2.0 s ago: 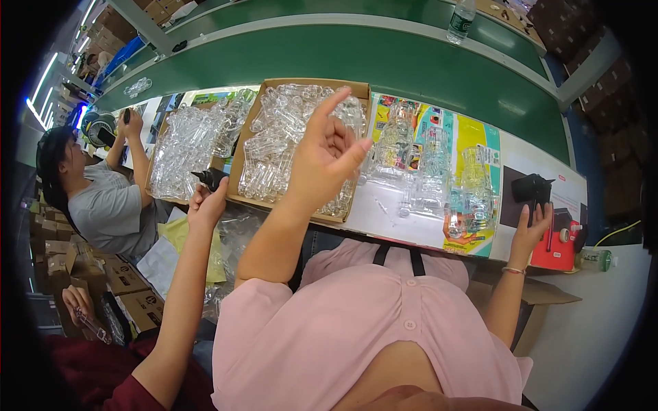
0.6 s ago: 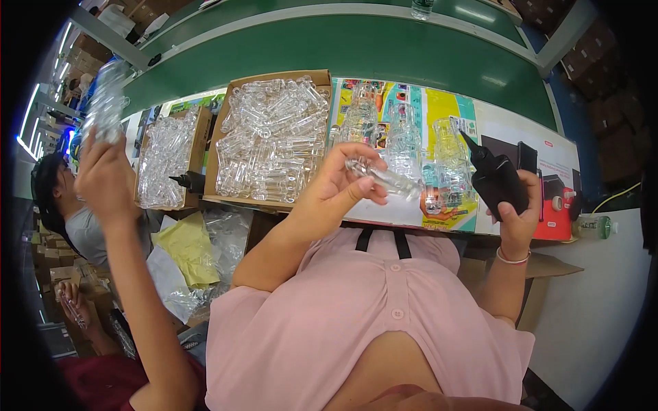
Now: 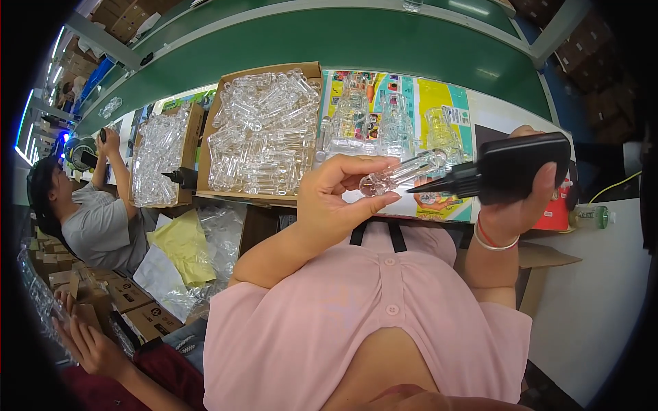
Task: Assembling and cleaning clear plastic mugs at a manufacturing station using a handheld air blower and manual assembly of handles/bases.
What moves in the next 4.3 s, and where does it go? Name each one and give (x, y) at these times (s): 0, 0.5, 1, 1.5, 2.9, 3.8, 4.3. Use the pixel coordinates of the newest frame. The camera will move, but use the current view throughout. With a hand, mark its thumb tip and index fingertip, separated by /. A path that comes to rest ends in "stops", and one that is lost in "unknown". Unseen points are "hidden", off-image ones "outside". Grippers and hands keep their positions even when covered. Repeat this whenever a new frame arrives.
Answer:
black squeeze bottle with nozzle: (509, 169) (487, 199) (491, 201) (487, 238) (491, 256) (477, 268) (517, 178)
small clear plastic handle piece: (404, 172) (404, 175) (405, 182) (395, 191) (391, 214) (378, 237) (389, 230)
left hand: (388, 196)/(382, 163) (390, 205)/(382, 172) (392, 212)/(387, 178) (388, 210)/(386, 176) (383, 229)/(383, 178) (380, 225)/(392, 186) (388, 222)/(401, 183)
right hand: (557, 160)/(532, 136) (514, 220)/(502, 159) (517, 218)/(503, 163) (476, 275)/(506, 213) (483, 291)/(515, 237) (469, 306)/(494, 261) (549, 178)/(549, 134)

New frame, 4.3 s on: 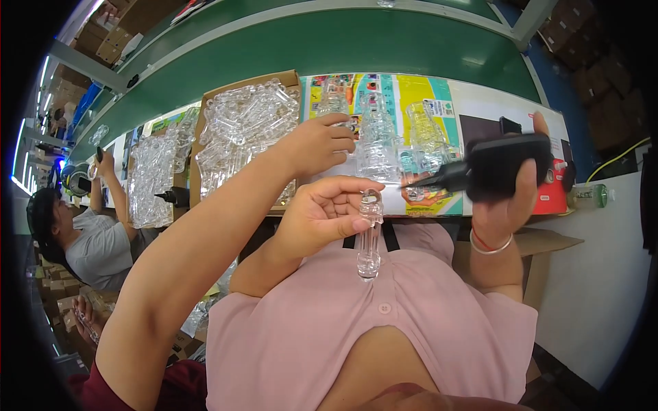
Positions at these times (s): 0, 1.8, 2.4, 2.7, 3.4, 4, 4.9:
black squeeze bottle with nozzle: (499, 167) (479, 123) stops
small clear plastic handle piece: (369, 234) (404, 172) (451, 212) (445, 209) (429, 225) hidden hidden
large clear plastic mug body: (376, 138) (377, 141) (393, 155) (395, 165) (380, 198) (409, 235) (399, 279)
left hand: (366, 226)/(378, 186) (367, 176)/(357, 155) (379, 240)/(346, 136) (377, 256)/(331, 163) (368, 258)/(367, 183) (383, 277)/(392, 215) (366, 272)/(384, 215)
right hand: (534, 165)/(531, 117) (402, 161)/(404, 143) (474, 211)/(470, 170) (466, 215)/(462, 171) (443, 231)/(441, 190) (440, 219)/(395, 207) (436, 264)/(405, 234)

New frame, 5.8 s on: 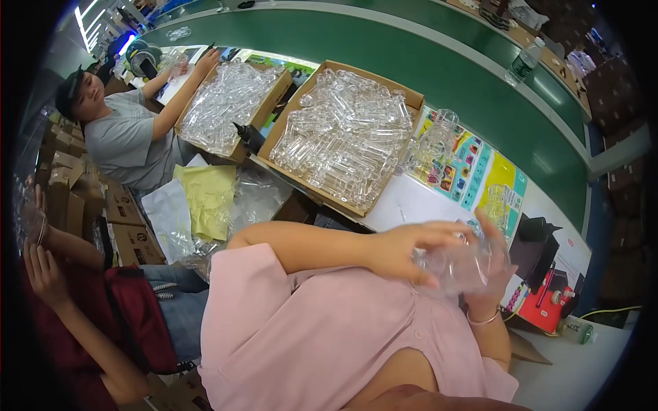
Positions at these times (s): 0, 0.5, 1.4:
large clear plastic mug body: (458, 264) (481, 124) (477, 86)
left hand: (431, 285)/(463, 242) (391, 199)/(395, 167) (383, 103)/(381, 89)
right hand: (506, 271)/(474, 227) (506, 152)/(491, 147) (535, 229)/(545, 216)

